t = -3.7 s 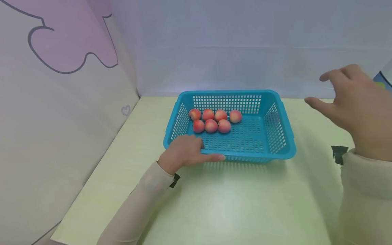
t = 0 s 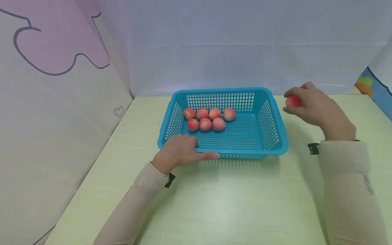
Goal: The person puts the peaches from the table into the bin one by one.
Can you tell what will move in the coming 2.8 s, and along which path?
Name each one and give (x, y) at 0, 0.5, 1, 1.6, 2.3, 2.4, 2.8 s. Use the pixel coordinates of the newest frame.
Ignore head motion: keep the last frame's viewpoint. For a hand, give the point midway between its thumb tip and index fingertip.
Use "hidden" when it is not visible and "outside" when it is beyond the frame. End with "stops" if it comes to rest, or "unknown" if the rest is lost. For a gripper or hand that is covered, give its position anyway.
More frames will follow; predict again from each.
small red peach: (293, 102) (289, 95) (275, 97) (265, 100) (237, 103) (230, 98) (222, 86)
right hand: (284, 103) (279, 96) (266, 100) (259, 105) (232, 106) (226, 100) (218, 87)

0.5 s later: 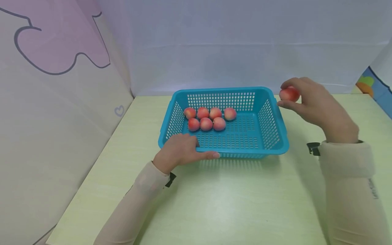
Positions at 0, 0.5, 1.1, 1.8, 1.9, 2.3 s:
small red peach: (290, 95) (276, 97) (265, 99) (238, 102) (231, 97) (222, 86)
right hand: (280, 96) (266, 100) (259, 105) (232, 105) (227, 100) (218, 86)

